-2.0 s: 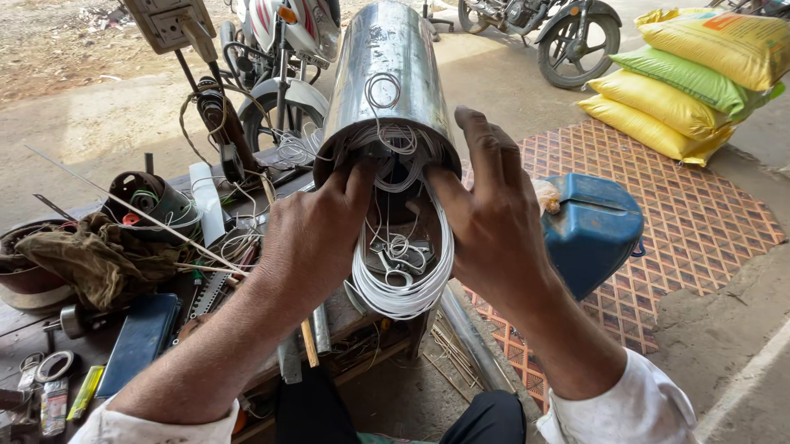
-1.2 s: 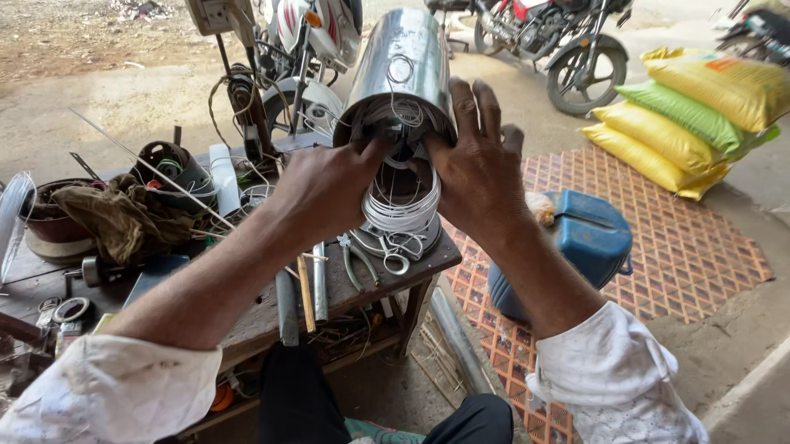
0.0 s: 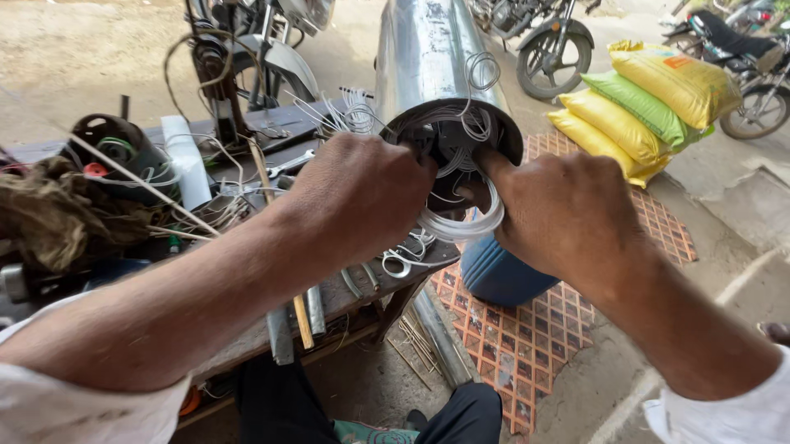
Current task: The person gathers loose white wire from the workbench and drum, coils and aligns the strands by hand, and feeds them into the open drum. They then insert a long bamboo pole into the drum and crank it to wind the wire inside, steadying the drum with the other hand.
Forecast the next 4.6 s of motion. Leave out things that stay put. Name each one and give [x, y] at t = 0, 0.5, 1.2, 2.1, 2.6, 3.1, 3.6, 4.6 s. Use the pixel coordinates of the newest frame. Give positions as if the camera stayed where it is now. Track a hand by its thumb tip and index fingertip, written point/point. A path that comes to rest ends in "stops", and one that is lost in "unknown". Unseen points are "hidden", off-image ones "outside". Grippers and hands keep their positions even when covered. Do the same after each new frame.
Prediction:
shiny steel drum: [442, 86] [431, 98] [434, 96] [398, 77] [403, 87] [412, 95] [416, 89] [442, 92]
white wire coil: [462, 195] [447, 196] [450, 192] [452, 187] [456, 186] [447, 175] [443, 163] [426, 155]
left hand: [397, 192]/[393, 182] [399, 203]/[406, 165] [404, 199]/[404, 180] [420, 215]/[416, 184] [411, 197]/[415, 187] [402, 195]/[403, 187] [413, 186]/[429, 161] [375, 201]/[412, 164]
right hand: [484, 201]/[492, 165] [497, 213]/[479, 168] [492, 194]/[489, 190] [511, 212]/[515, 191] [502, 195]/[505, 189] [498, 194]/[504, 194] [471, 204]/[458, 172] [442, 224]/[431, 182]

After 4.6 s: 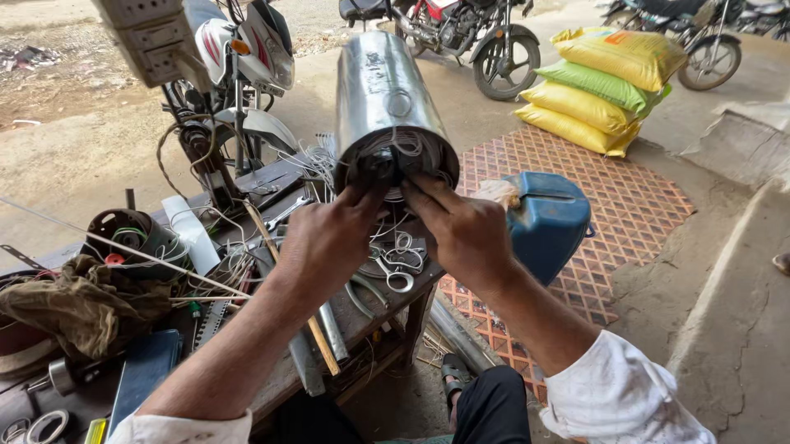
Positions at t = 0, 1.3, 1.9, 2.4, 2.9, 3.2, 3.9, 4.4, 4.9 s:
shiny steel drum: [390, 111] [370, 131] [400, 140] [456, 128] [401, 118] [353, 144] [376, 150] [376, 153] [381, 160]
white wire coil: [395, 166] [395, 170] [395, 170] [395, 170] [395, 170] [395, 170] [395, 170] [379, 145] [382, 144]
rusty metal swivel stand: [389, 210] [389, 210] [368, 216] [394, 186] [355, 182] [324, 207] [394, 215] stops
left hand: [363, 218]/[387, 178] [351, 237]/[343, 221] [281, 276]/[277, 268] [196, 242]/[199, 245] [321, 235]/[283, 203] [368, 256]/[354, 230] [434, 273]/[428, 262] [422, 278]/[419, 269] [289, 295]/[291, 281]
right hand: [426, 222]/[406, 188] [482, 217]/[489, 210] [447, 209]/[454, 202] [526, 160]/[513, 160] [605, 235]/[606, 235] [612, 231]/[615, 229] [374, 175]/[377, 131] [377, 186]/[371, 147] unknown

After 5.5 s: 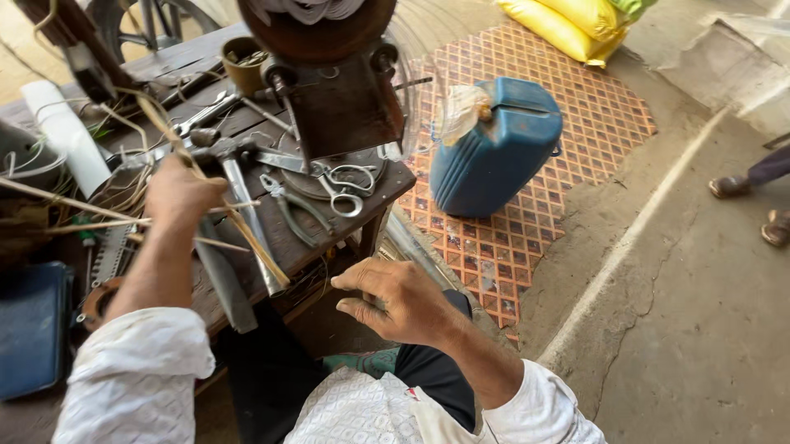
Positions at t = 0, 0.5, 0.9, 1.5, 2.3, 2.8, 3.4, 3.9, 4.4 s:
shiny steel drum: [317, 22] [317, 22] [317, 22] [317, 22] outside outside outside outside outside
long bamboo pole: [212, 191] [234, 171] [236, 172] [428, 261] [590, 164] [567, 115] [530, 125] [543, 83] [535, 168]
left hand: [221, 184]/[191, 162] [255, 181]/[225, 172] [258, 168]/[259, 166] [389, 252]/[394, 224] [295, 13]/outside outside outside outside outside
right hand: [340, 307]/[335, 283] [329, 302]/[329, 282] [325, 299]/[328, 283] [361, 248]/[367, 213] [600, 109]/[520, 79] [509, 20]/[429, 10] outside outside [557, 102]/[522, 52]

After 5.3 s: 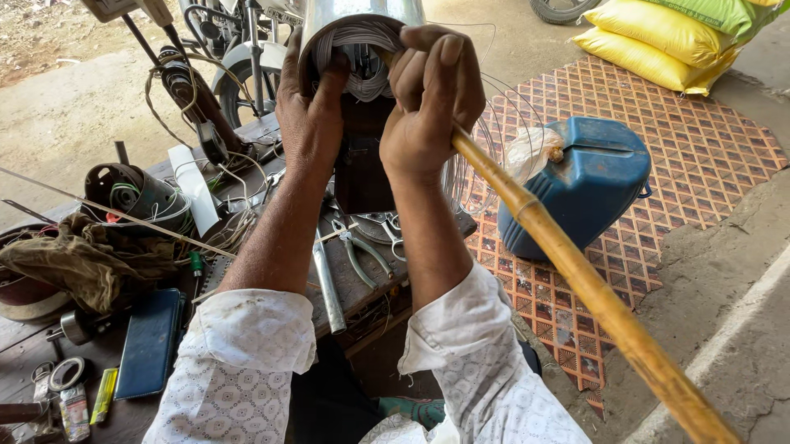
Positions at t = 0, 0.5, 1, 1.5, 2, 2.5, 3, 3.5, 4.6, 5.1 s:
shiny steel drum: [360, 52] [365, 58] [363, 62] [354, 65] [357, 57] [351, 66] [357, 72] [354, 69] [369, 69] [363, 71]
long bamboo pole: [537, 224] [549, 271] [554, 252] [584, 191] [576, 268] [580, 230] [559, 236] [545, 254] [564, 230] [576, 143]
left hand: [341, 69]/[299, 23] [337, 66]/[300, 24] [346, 71]/[308, 30] [332, 65]/[312, 41] [327, 73]/[297, 45] [328, 78]/[279, 54] [327, 79]/[295, 46] [322, 79]/[287, 48] [352, 84]/[330, 50] [371, 96]/[331, 50]
right hand: [448, 48]/[407, 46] [482, 135]/[440, 132] [449, 89]/[454, 54] [454, 50]/[421, 59] [535, 174]/[531, 136] [474, 87]/[467, 51] [504, 110]/[470, 98] [507, 161]/[474, 160] [509, 124]/[479, 113] [472, 37]/[444, 72]

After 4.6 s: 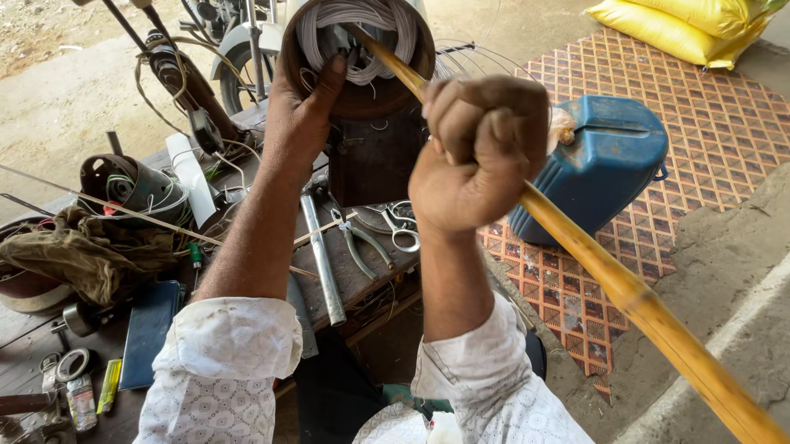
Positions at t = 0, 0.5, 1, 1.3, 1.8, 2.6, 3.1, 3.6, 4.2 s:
shiny steel drum: [358, 49] [352, 51] [358, 41] [342, 51] [336, 60] [330, 55] [337, 54] [331, 57] [337, 51]
long bamboo pole: [562, 232] [578, 132] [542, 253] [550, 233] [581, 194] [561, 221] [564, 273] [536, 241] [534, 237]
left hand: [340, 67]/[317, 29] [362, 79]/[318, 29] [361, 84]/[310, 33] [353, 81]/[307, 31] [351, 86]/[319, 42] [332, 68]/[318, 44] [323, 67]/[323, 60] [318, 64]/[306, 34] [320, 68]/[316, 55]
right hand: [501, 113]/[468, 100] [459, 11]/[430, 53] [494, 148]/[473, 128] [421, 67]/[423, 36] [440, 58]/[417, 70] [441, 50]/[423, 80] [476, 125]/[440, 113] [431, 76]/[430, 49] [429, 83]/[411, 68]

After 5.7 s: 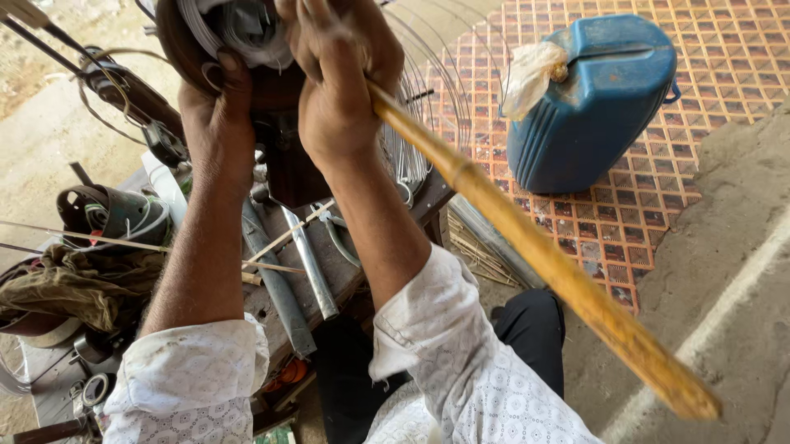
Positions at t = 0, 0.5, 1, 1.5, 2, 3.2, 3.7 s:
shiny steel drum: [237, 43] [249, 37] [240, 45] [254, 36] [250, 38] [262, 34] [262, 16]
long bamboo pole: [488, 200] [449, 236] [441, 197] [420, 261] [413, 212] [475, 219] [413, 252]
left hand: [229, 56]/[242, 52] [231, 54]/[238, 55] [233, 57]/[240, 48] [233, 56]/[247, 61] [235, 55]/[236, 39] [240, 59]/[240, 47] [246, 51]/[241, 45]
right hand: [321, 14]/[307, 37] [380, 120]/[364, 119] [317, 18]/[287, 24] [371, 193]/[349, 186] [312, 40]/[295, 16] [338, 77]/[313, 75] [355, 187]/[339, 176]

